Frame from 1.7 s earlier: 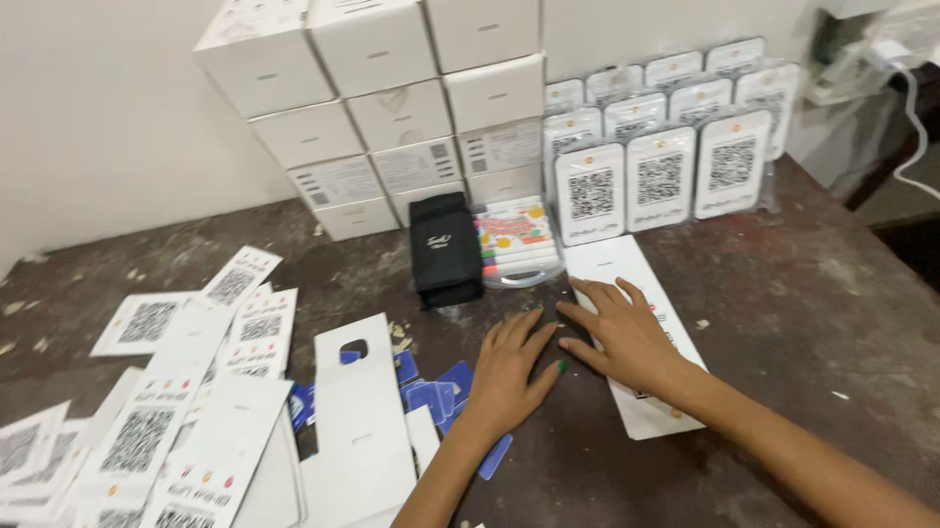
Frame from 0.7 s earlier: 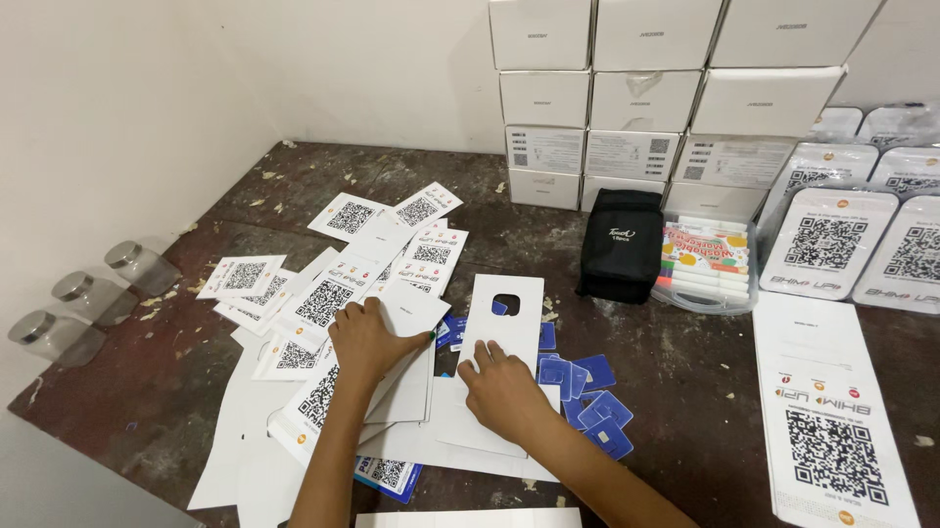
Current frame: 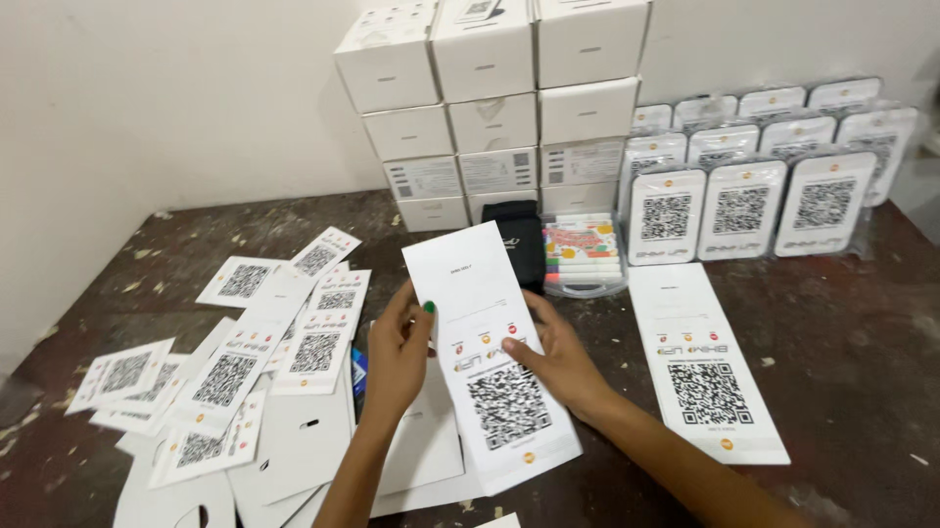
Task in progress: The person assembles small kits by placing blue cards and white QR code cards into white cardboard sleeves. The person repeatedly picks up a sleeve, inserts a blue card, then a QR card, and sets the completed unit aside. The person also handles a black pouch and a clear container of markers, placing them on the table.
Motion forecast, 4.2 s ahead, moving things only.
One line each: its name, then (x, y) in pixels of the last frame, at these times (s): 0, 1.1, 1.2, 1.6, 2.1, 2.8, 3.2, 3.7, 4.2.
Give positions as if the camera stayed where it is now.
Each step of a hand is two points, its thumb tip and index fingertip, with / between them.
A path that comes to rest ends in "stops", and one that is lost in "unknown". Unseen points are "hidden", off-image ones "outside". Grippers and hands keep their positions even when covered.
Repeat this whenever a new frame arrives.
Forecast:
long white QR code card: (489, 356) (703, 363) (706, 360) (706, 360) (711, 362) (702, 355) (675, 344) stops
long white QR code card: (247, 349) (247, 349) (247, 349) (247, 349) (247, 349) (247, 349) (247, 349) (235, 333) (254, 327)
left hand: (427, 307)/(419, 272) (666, 375)/(649, 324) (666, 374)/(649, 323) (666, 378)/(649, 324) (673, 391)/(654, 330) (638, 374)/(623, 317) (399, 370)/(390, 341) (247, 366)/(204, 359) (262, 371)/(191, 376)
right hand: (502, 345)/(507, 295) (705, 339)/(732, 307) (700, 332)/(725, 294) (700, 330)/(718, 299) (704, 328)/(719, 299) (632, 339)/(628, 305) (430, 411)/(418, 378) (343, 436)/(379, 417) (347, 437)/(385, 416)

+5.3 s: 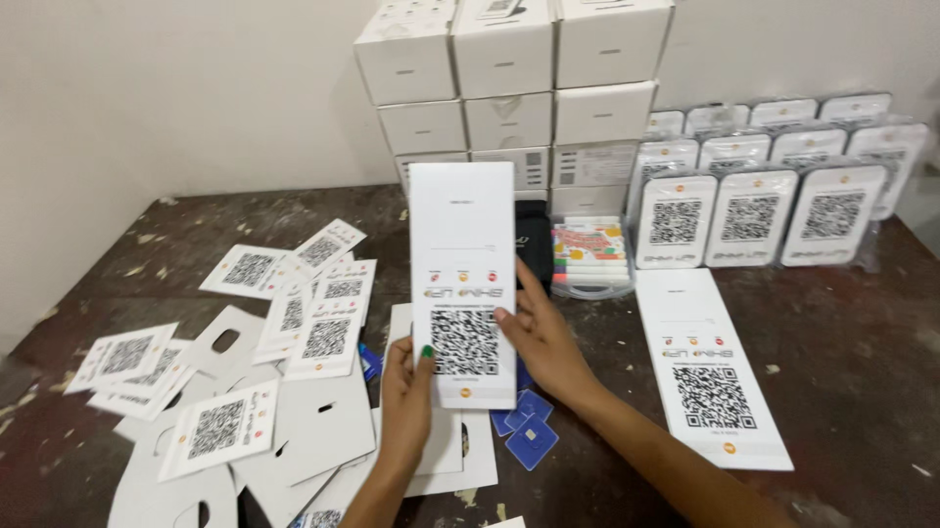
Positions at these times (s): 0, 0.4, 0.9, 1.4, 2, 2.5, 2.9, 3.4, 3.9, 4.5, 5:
long white QR code card: (464, 286) (677, 371) (743, 376) (746, 362) (753, 348) (753, 341) (755, 359) (681, 362) stops
white cardboard sleeve with cutout: (426, 425) (426, 425) (426, 425) (426, 425) (426, 425) (426, 425) (426, 425) (426, 425) (426, 425) (419, 363) (443, 343)
left hand: (429, 353)/(432, 343) (630, 422)/(637, 405) (678, 383)/(672, 339) (679, 381)/(669, 335) (680, 382)/(670, 336) (680, 382)/(676, 336) (674, 382)/(670, 338) (447, 374)/(443, 361) (310, 393)/(284, 386) (277, 463)/(207, 455) (317, 439)/(258, 424)
right hand: (496, 317)/(512, 259) (696, 349)/(710, 304) (742, 363)/(771, 327) (695, 369)/(697, 323) (688, 358)/(693, 317) (688, 358)/(693, 316) (683, 361)/(690, 317) (468, 407)/(453, 360) (339, 440)/(378, 372) (341, 437)/(357, 385) (379, 389)/(372, 350)

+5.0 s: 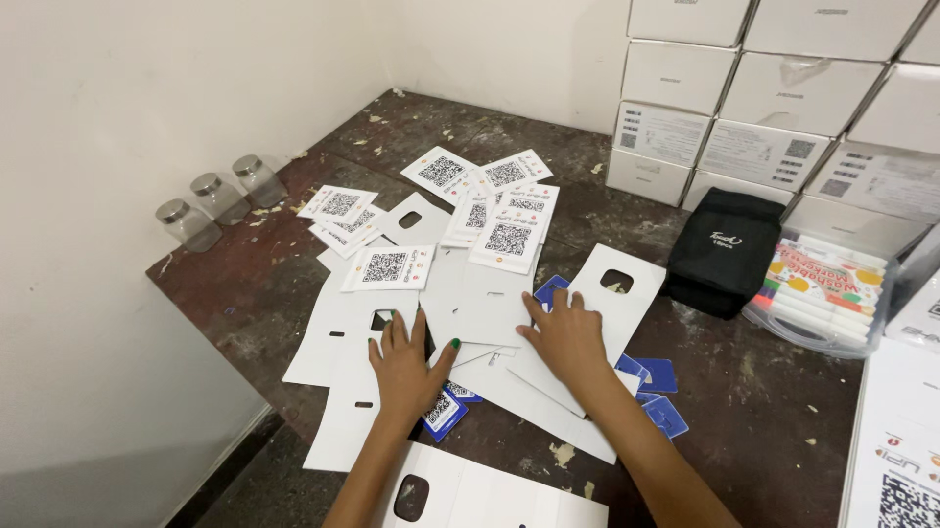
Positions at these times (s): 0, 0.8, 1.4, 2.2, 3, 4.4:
long white QR code card: (899, 447) (899, 447) (899, 447) outside outside outside
white cardboard sleeve with cutout: (595, 315) (607, 312) (627, 316) (641, 323) stops
left hand: (455, 347)/(416, 313) (446, 334)/(447, 318) (470, 348)/(473, 353) (859, 463)/(880, 429) (868, 442)/(866, 397) outside
right hand: (521, 330)/(527, 293) (513, 350)/(509, 317) (548, 375)/(541, 353) (879, 449)/outside (914, 466)/outside outside

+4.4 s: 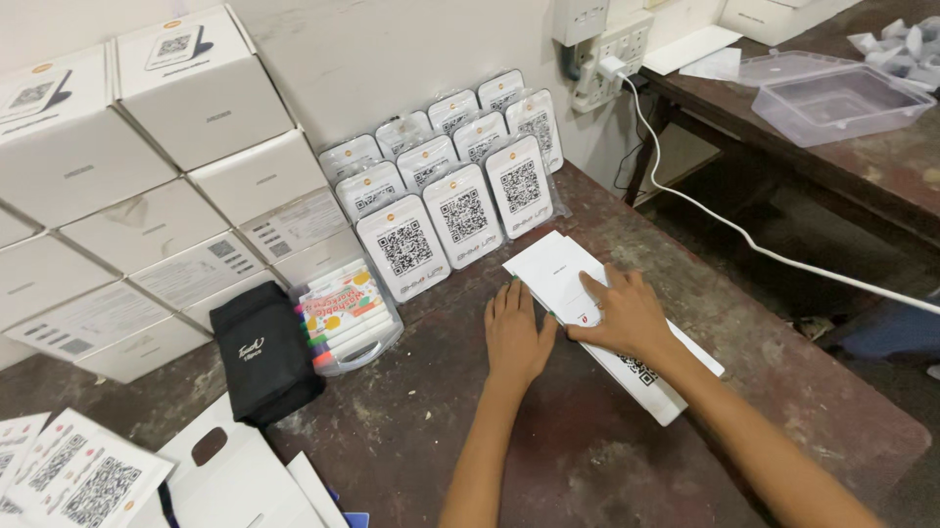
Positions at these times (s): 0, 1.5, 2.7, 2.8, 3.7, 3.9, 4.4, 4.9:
long white QR code card: (602, 326) (599, 293) (600, 309) stops
stack of long QR code cards: (614, 329) (600, 298) hidden hidden hidden hidden hidden hidden
white cardboard sleeve with cutout: (235, 477) (235, 477) (235, 477) (241, 492) (363, 488) (414, 415) (493, 367) (475, 371)
left hand: (551, 318)/(521, 285) (549, 293)/(522, 262) (337, 467)/(320, 434) (282, 527)/(258, 488) outside/(304, 502) (394, 460)/(399, 445) (445, 391)/(424, 364) (430, 398)/(420, 377)
right hand: (572, 334)/(583, 276) (687, 367)/(652, 347) (370, 474)/(361, 436) outside/(290, 522) outside (474, 527)/(434, 487) (507, 450)/(464, 407) (460, 510)/(453, 421)

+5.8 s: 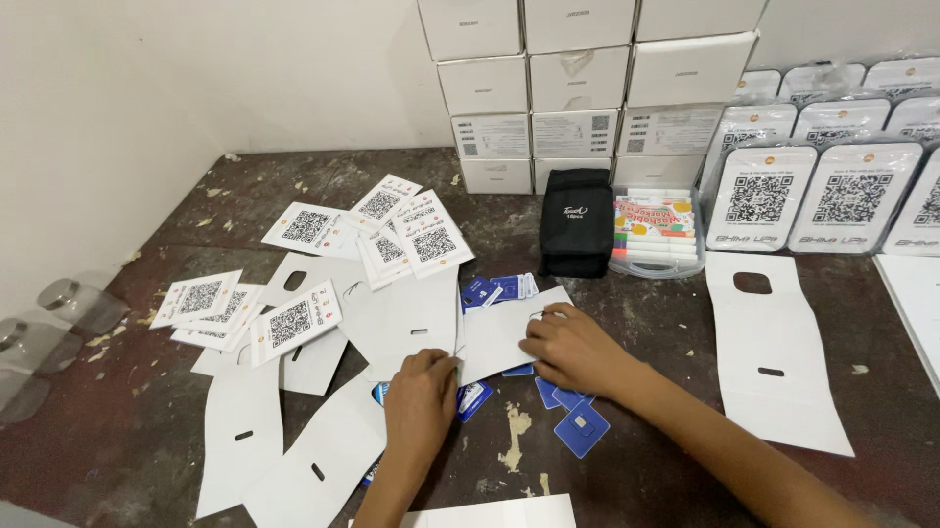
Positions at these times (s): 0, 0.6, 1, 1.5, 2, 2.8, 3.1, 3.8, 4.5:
white cardboard sleeve with cutout: (492, 337) (687, 356) (806, 360) (810, 352) (799, 349) (779, 353) stops
white cardboard sleeve with cutout: (419, 323) (419, 323) (419, 323) (419, 323) (419, 323) (419, 323) (421, 319) (507, 309) (784, 347)
left hand: (451, 373)/(452, 361) (609, 320)/(627, 341) (722, 315)/(731, 315) (737, 324)/(733, 302) (735, 326)/(730, 304) (539, 337)/(533, 328) (453, 328)/(385, 288) (543, 345)/(456, 270) (732, 322)/(731, 289)
right hand: (536, 368)/(523, 346) (733, 334)/(728, 325) (832, 345)/(832, 317) (831, 346)/(844, 325) (825, 343)/(835, 319) (553, 340)/(556, 311) (503, 340)/(529, 336) (561, 288)/(546, 299) (827, 319)/(826, 302)

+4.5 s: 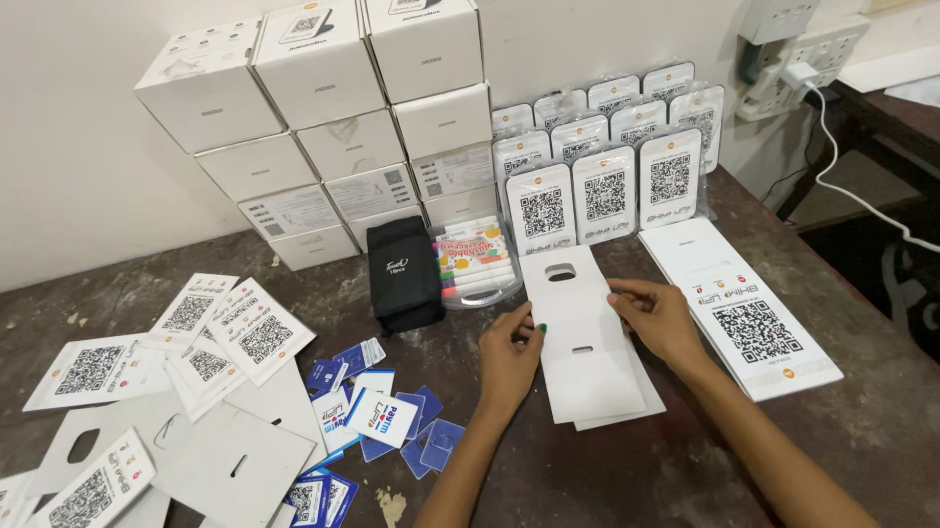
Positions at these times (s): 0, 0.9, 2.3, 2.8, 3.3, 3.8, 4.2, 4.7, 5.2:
white cardboard sleeve with cutout: (232, 465) (232, 465) (201, 457) (189, 494) (355, 421) (537, 348) (589, 339) stops
left hand: (541, 328)/(532, 299) (552, 338)/(546, 314) (259, 435)/(159, 448) (136, 503)/(92, 495) (328, 431)/(269, 383) (508, 342)/(486, 303) (556, 334)/(543, 306) (554, 337)/(536, 304) (556, 342)/(542, 309)
right hand: (608, 299)/(605, 283) (623, 302)/(619, 288) (330, 464)/(346, 435) (335, 453)/(341, 431) (407, 368)/(398, 346) (565, 323)/(565, 293) (617, 318)/(616, 296) stops

